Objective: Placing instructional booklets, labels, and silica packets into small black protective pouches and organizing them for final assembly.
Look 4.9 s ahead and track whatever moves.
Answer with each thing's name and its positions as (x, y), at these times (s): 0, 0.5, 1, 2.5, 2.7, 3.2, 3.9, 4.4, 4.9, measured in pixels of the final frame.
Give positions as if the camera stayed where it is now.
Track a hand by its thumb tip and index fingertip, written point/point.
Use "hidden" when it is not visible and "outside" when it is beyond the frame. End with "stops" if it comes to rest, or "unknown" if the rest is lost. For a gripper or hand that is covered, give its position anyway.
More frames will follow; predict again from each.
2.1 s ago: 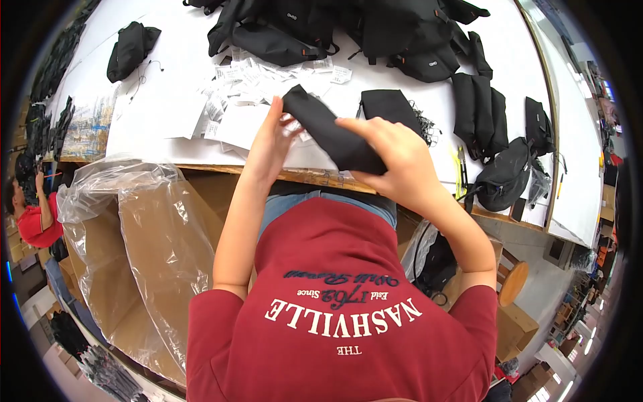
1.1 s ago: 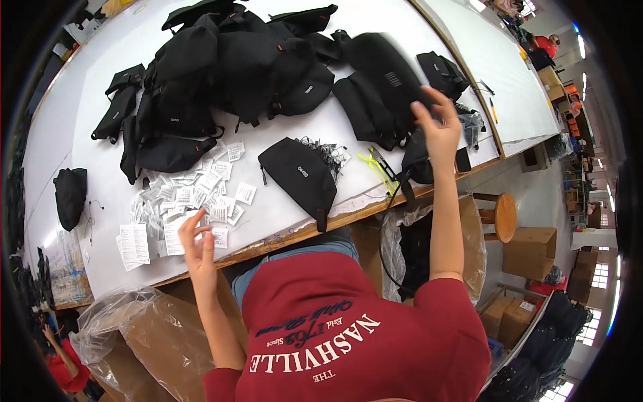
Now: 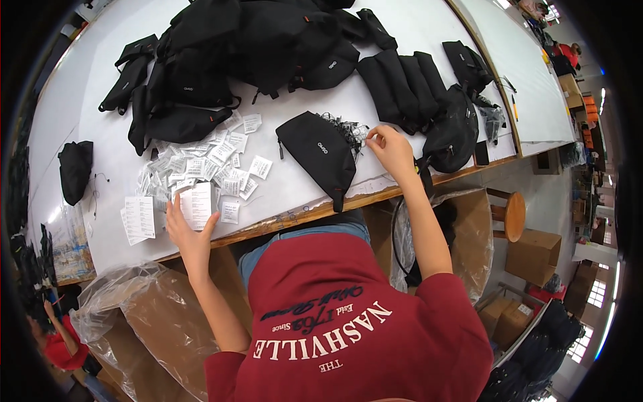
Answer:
black zip pouch: (318, 155) (318, 155) (318, 155) (318, 155) (318, 155) (318, 149) (289, 167) (256, 179) (259, 190)
black and white hang tag cards: (193, 207) (190, 210) (253, 214) (302, 254) (322, 252) (391, 219) (328, 228) (281, 233) (296, 239)
thin black tag string: (364, 139) (385, 110) (352, 132) (310, 231) (320, 229) (390, 195) (286, 213) (272, 219) (285, 228)
right hand: (368, 144)/(372, 139) (402, 91)/(400, 94) (360, 138)/(354, 115) (313, 238)/(314, 231) (321, 230)/(324, 225) (392, 201)/(394, 199) (293, 217)/(291, 212) (292, 221)/(289, 210) (319, 244)/(316, 231)

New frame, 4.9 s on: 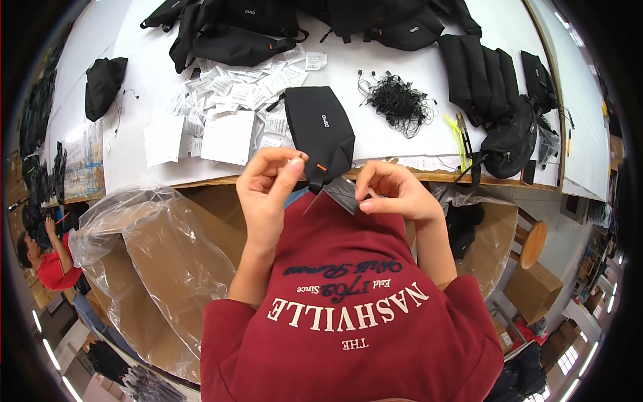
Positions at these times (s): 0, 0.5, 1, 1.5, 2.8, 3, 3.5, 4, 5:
black zip pouch: (320, 131) (315, 126) (316, 125) (319, 125) (336, 146) (335, 165) (321, 168) (321, 169) (308, 226)
black and white hang tag cards: (340, 195) (327, 198) (342, 191) (348, 191) hidden hidden hidden hidden (434, 154)
thin black tag string: (332, 181) (320, 168) (330, 173) (332, 174) hidden hidden hidden hidden (387, 162)
left hand: (296, 162)/(297, 155) (310, 171)/(309, 165) (321, 178)/(318, 177) (324, 182)/(318, 184) (328, 168)/(331, 141) (321, 176)/(327, 162) (313, 181)/(316, 170) (313, 206)/(313, 197) (297, 230)/(299, 221)
right hand: (363, 207)/(362, 192) (327, 192)/(329, 181) (339, 176)/(341, 176) (342, 175)/(342, 174) (362, 149)/(353, 134) (359, 167)/(347, 151) (343, 179)/(332, 162) (355, 149)/(345, 135) (440, 158)/(436, 146)

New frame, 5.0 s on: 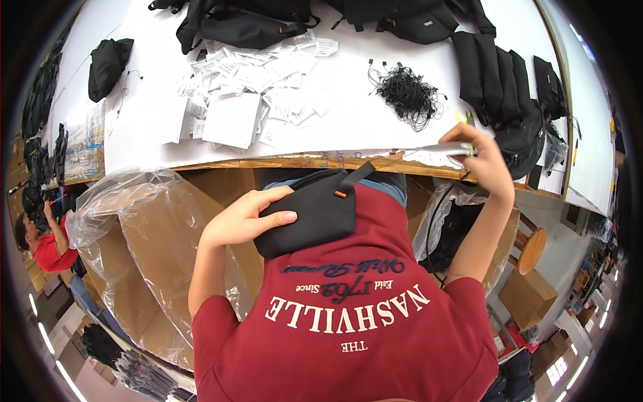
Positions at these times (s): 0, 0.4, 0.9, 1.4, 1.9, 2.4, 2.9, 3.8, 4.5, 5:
black zip pouch: (309, 213) (315, 223) (316, 224) (322, 190) (341, 187) (329, 186) (343, 152) (285, 132) (338, 144) (347, 158)
black and white hang tag cards: (442, 150) (375, 102) (339, 104) (365, 105) hidden hidden hidden hidden hidden hidden
thin black tag string: (394, 154) (380, 147) (375, 155) hidden hidden hidden hidden hidden hidden hidden
white silica gel packet: hidden hidden hidden hidden hidden (274, 90) (340, 153) hidden hidden hidden
left hand: (297, 217)/(300, 208) (306, 231)/(306, 219) (307, 232)/(305, 223) (314, 207)/(303, 189) (338, 211)/(334, 199) (281, 109)/(284, 95) (321, 143)/(318, 126) (303, 157)/(301, 130) (352, 167)/(348, 131) (342, 164)/(350, 137)
right hand: (448, 155)/(444, 142) (385, 92)/(365, 102) (349, 102)/(345, 132) (383, 110)/(388, 114) (366, 203)/(380, 192) (365, 211)/(373, 198) (375, 178)/(379, 170) (348, 171)/(359, 157) (379, 102)/(381, 78) (389, 112)/(392, 107)

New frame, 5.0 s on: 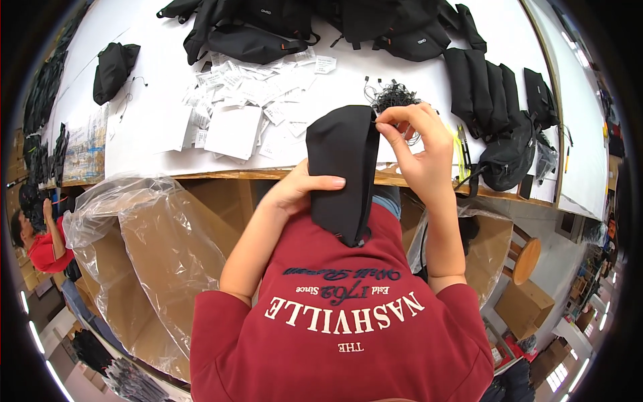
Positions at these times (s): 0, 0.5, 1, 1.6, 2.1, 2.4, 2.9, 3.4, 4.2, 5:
black zip pouch: (343, 171) (335, 162) (283, 145) (297, 126) (332, 152) (337, 151) (324, 172) (477, 74) (524, 91) (523, 85)
left hand: (338, 177)/(346, 152) (332, 91)/(338, 93) (271, 52)/(286, 56) (267, 49)/(280, 50) (305, 155)/(296, 117) (305, 141)/(290, 109) (292, 206)/(295, 167) (268, 160)/(261, 136) (234, 142)/(201, 120) (200, 125)/(181, 110)
right hand: (382, 126)/(385, 122) (364, 140)/(366, 135) (333, 193)/(333, 188) (341, 169)/(345, 133) (403, 138)/(372, 137) (383, 158)/(391, 111) (383, 191)/(382, 172) (491, 127)/(500, 104) (518, 104)/(526, 98) (437, 118)/(440, 108)

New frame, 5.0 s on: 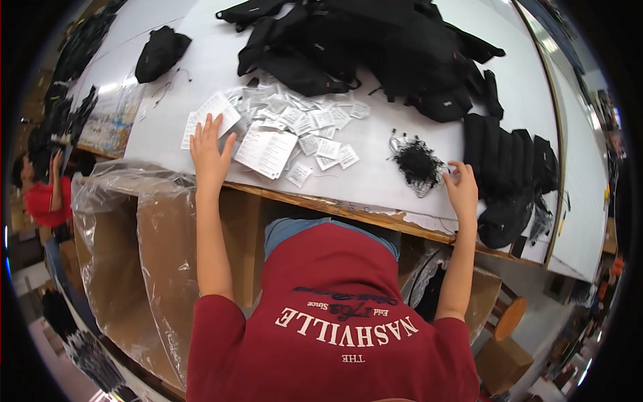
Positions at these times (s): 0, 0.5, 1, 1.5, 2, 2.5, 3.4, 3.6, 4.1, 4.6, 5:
black and white hang tag cards: (266, 151) (266, 151) (268, 150) (266, 152) (266, 152) (290, 166) (335, 222) (329, 189) (347, 193) (351, 202) (351, 204)
thin black tag string: (442, 169) (452, 156) (469, 145) (465, 144) (474, 147) (475, 145) (354, 189) (351, 187) (369, 187) (372, 195) (369, 197)
left hand: (232, 136)/(217, 116) (279, 163)/(256, 128) (278, 166)/(264, 134) (273, 172)/(254, 133) (270, 167)/(252, 130) (293, 201)/(280, 142) (322, 237)/(329, 222) (333, 195)/(332, 182) (351, 197)/(351, 184) (348, 211)/(358, 193) (345, 209)/(354, 194)
right hand: (445, 174)/(449, 165) (462, 158)/(468, 165) (484, 141)/(486, 150) (486, 136)/(491, 141) (488, 145)/(494, 150) (482, 142)/(487, 148) (357, 191)/(363, 184) (354, 193)/(359, 191) (370, 191)/(375, 187) (372, 197)/(377, 194) (368, 202)/(373, 198)

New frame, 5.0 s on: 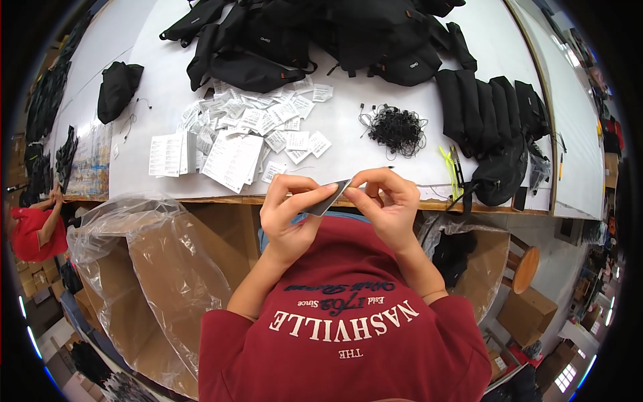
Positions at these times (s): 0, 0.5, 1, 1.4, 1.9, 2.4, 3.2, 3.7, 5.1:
black zip pouch: (253, 73) (253, 73) (253, 73) (245, 71) (303, 124) (298, 136) (300, 142) (299, 144) (338, 166)
black and white hang tag cards: (328, 198) (330, 201) (334, 214) (340, 169) (347, 166) (333, 172) (337, 182) (332, 184) hidden
thin black tag string: (348, 185) (352, 187) (339, 202) (348, 183) (350, 168) (315, 189) (339, 196) (339, 195) hidden
left hand: (326, 201)/(330, 185) (328, 201)/(335, 188) (332, 195)/(332, 194) (292, 76)/(292, 65) (320, 163)/(313, 155) (308, 191)/(308, 186) (332, 199)/(330, 198) (332, 201)/(331, 201) (326, 178)/(340, 163)
right hand: (347, 190)/(352, 185) (346, 192)/(352, 181) (341, 203)/(343, 197) (349, 184)/(353, 188) (352, 173)/(358, 175) (329, 192)/(328, 188) (350, 186)/(350, 178) (343, 186)/(343, 179) (352, 176)/(357, 175)

